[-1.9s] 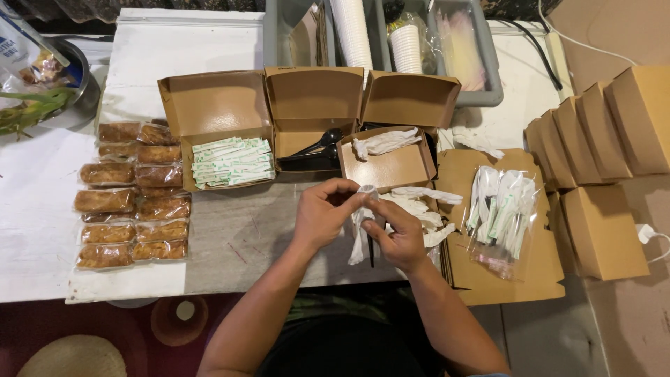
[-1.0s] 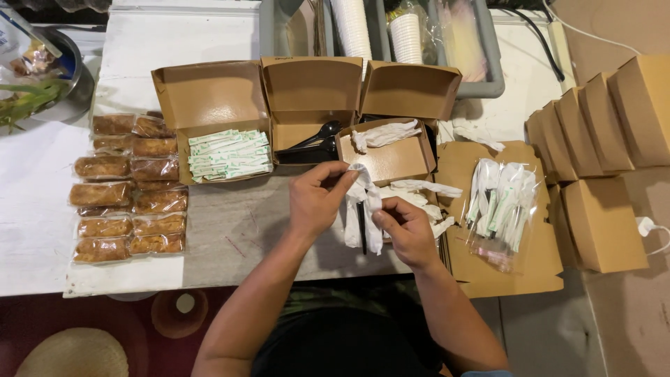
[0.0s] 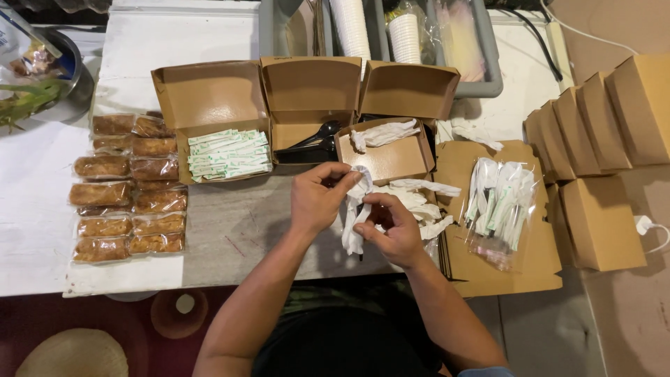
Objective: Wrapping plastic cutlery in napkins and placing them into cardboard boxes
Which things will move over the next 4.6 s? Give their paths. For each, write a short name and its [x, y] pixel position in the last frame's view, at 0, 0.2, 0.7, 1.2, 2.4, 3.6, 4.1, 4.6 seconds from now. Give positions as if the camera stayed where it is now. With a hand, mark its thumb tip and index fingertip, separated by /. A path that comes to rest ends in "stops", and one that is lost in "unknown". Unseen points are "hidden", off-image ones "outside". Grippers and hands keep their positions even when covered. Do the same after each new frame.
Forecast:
black spork wrapped in white napkin: [357, 209] [356, 211] [356, 215] [381, 188] [383, 189] [326, 200] [330, 202] [353, 198]
left hand: [357, 175]/[353, 171] [357, 176]/[353, 173] [363, 179]/[361, 175] [366, 209]/[364, 194] [364, 213]/[362, 205] [232, 167]/[233, 161] [219, 162]/[223, 164] [334, 227]/[336, 221]
right hand: [359, 230]/[365, 202] [359, 232]/[361, 201] [356, 233]/[356, 202] [377, 205]/[388, 178] [374, 206]/[391, 175] [318, 230]/[323, 191] [322, 230]/[328, 193] [347, 224]/[355, 187]

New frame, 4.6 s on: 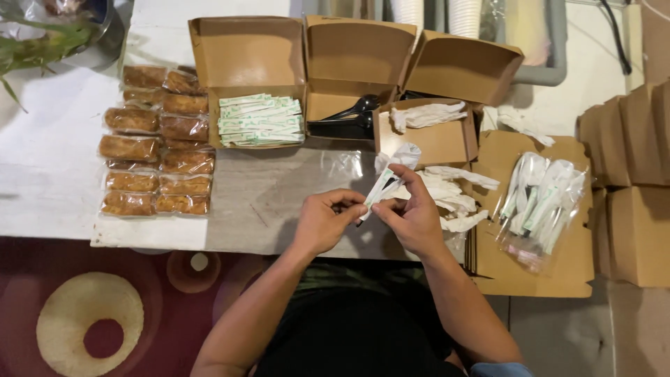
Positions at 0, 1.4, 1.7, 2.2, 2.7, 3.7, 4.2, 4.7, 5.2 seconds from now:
black spork wrapped in white napkin: [386, 180] [383, 183] [387, 182] [397, 188] [393, 188] [333, 179] [347, 196] [393, 194] [396, 190]
white and green toothpick packet: [376, 193] [374, 201] [376, 200] [385, 204] [383, 205] [322, 193] [335, 212] [379, 209] [384, 206]
clear plastic sleeve: [340, 165] [340, 165] [330, 167] [331, 167] [330, 168] [298, 197] [263, 138] [362, 170] [364, 176]
left hand: [363, 208]/[365, 202] [298, 186]/[291, 178] [300, 185]/[294, 170] [299, 181]/[295, 179] [299, 177]/[293, 165] [293, 187]/[295, 184] [261, 142]/[258, 128] [365, 172]/[368, 157] [365, 177]/[367, 162]
right hand: [377, 207]/[390, 169] [375, 205]/[385, 171] [377, 205]/[387, 172] [388, 208]/[398, 175] [386, 210]/[397, 176] [324, 198]/[337, 167] [341, 214]/[354, 182] [383, 217]/[400, 182] [388, 213]/[404, 177]

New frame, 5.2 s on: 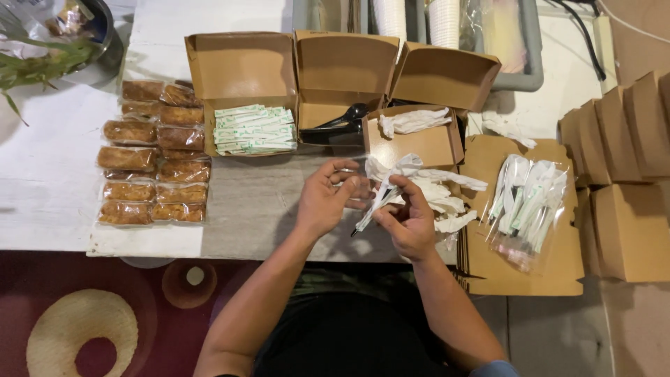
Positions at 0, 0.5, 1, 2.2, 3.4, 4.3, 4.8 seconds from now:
black spork wrapped in white napkin: [384, 192] [392, 186] [390, 209] [363, 225] [369, 213] [354, 188] [376, 177]
white and green toothpick packet: [374, 207] [380, 201] [380, 227] [364, 244] [370, 225] [363, 205] [382, 195]
clear plastic sleeve: [354, 180] [348, 195] [334, 163] [356, 186] [365, 198] [349, 177] [371, 167]
left hand: [354, 180]/[357, 166] [360, 210]/[365, 212] [334, 167]/[338, 166] [348, 197]/[351, 190] [358, 226]/[359, 188] [364, 200]/[361, 188] [387, 218]/[387, 201]
right hand: [378, 215]/[392, 179] [385, 209]/[398, 176] [384, 229]/[391, 194] [367, 250]/[359, 218] [372, 242]/[379, 201] [372, 232]/[373, 219] [392, 227]/[389, 223]

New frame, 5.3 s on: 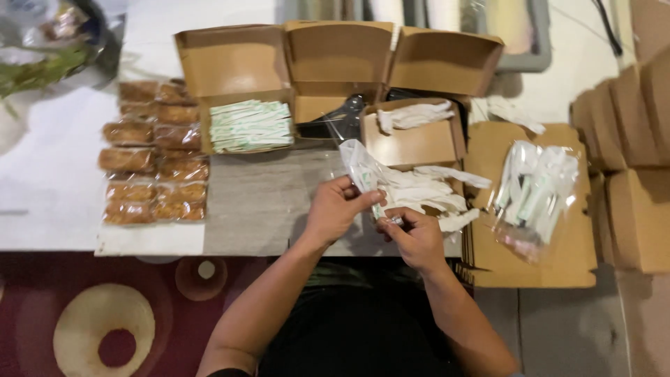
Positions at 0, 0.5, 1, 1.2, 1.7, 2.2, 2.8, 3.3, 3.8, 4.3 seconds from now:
black spork wrapped in white napkin: [363, 176] [329, 167] [332, 159] [339, 157] [404, 188] [422, 206] [481, 214] [572, 192] [572, 181] [561, 186]
white and green toothpick packet: [371, 192] [339, 180] [342, 172] [349, 173] [399, 206] [409, 220] [465, 228] [548, 208] hidden hidden
clear plastic sleeve: [358, 165] [325, 157] [336, 161] [342, 161] [404, 193] [415, 216] [471, 223] [557, 206] [565, 197] [556, 197]
left hand: [376, 195]/[377, 189] [347, 184]/[348, 179] [361, 200]/[360, 199] [366, 200]/[366, 196] [400, 236]/[395, 234] [401, 250]/[394, 244] [453, 258]/[449, 251] [425, 245]/[419, 233] [384, 212]/[381, 205] [299, 175]/[298, 175]
right hand: [385, 222]/[381, 219] [367, 220]/[366, 214] [364, 215]/[378, 215] [366, 215]/[384, 213] [422, 181]/[421, 181] [501, 173]/[496, 161] [469, 235]/[466, 224] [557, 206]/[558, 200] [559, 198]/[578, 194] [467, 212]/[474, 198]

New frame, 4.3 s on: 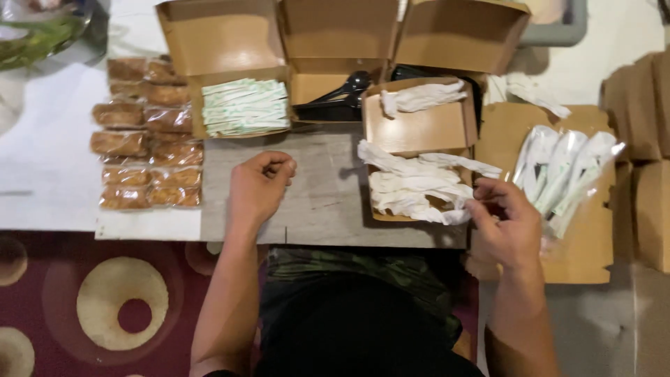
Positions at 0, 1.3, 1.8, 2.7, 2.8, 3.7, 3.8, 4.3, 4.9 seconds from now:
black plastic spork: hidden hidden hidden hidden hidden hidden hidden [361, 168] [371, 190]
left hand: [293, 163]/[292, 162] [311, 194]/[308, 191] [312, 194]/[309, 193] [316, 141]/[314, 132] [313, 149]/[311, 136] [311, 104]/[314, 106] [302, 111]/[304, 108] [345, 208]/[339, 194] [332, 206]/[322, 193]
right hand: [472, 203]/[481, 189] [428, 218]/[430, 211] [429, 221]/[432, 213] [453, 223]/[456, 219] [453, 225]/[456, 220] [415, 221]/[416, 215] [408, 222]/[408, 214] [376, 211]/[370, 191] [371, 208]/[369, 199]

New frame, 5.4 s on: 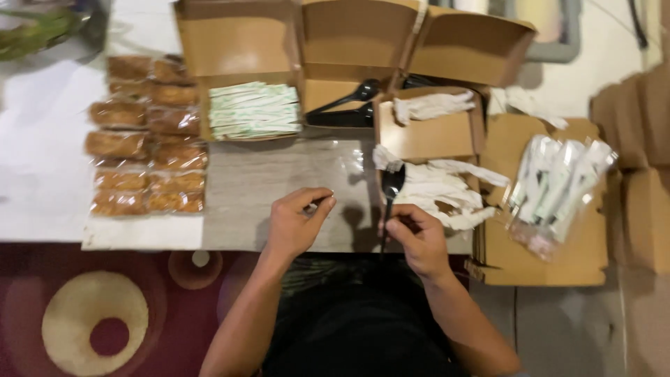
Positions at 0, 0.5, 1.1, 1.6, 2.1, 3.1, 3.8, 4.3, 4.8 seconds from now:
black plastic spork: [389, 201] [478, 194] [476, 194] [446, 197] [452, 186] [468, 175] [445, 171] [464, 171] [488, 171]
crumpled white napkin: [389, 160] [389, 160] [389, 176] [389, 184] [395, 184] [407, 178] [386, 190] [400, 195] [402, 175]
left hand: [332, 199]/[330, 190] [385, 172]/[399, 154] [398, 178]/[399, 169] [398, 188]/[400, 163] [405, 184]/[399, 166] [396, 189]/[397, 182] [406, 187]/[400, 183] [411, 227]/[404, 196] [367, 174]/[371, 167]
right hand: [391, 223]/[387, 215] [470, 220]/[474, 204] [449, 216]/[458, 202] [423, 210]/[422, 201] [417, 212]/[426, 184] [441, 190]/[436, 183] [420, 204]/[419, 176] [435, 180]/[434, 177] [470, 171]/[462, 170]

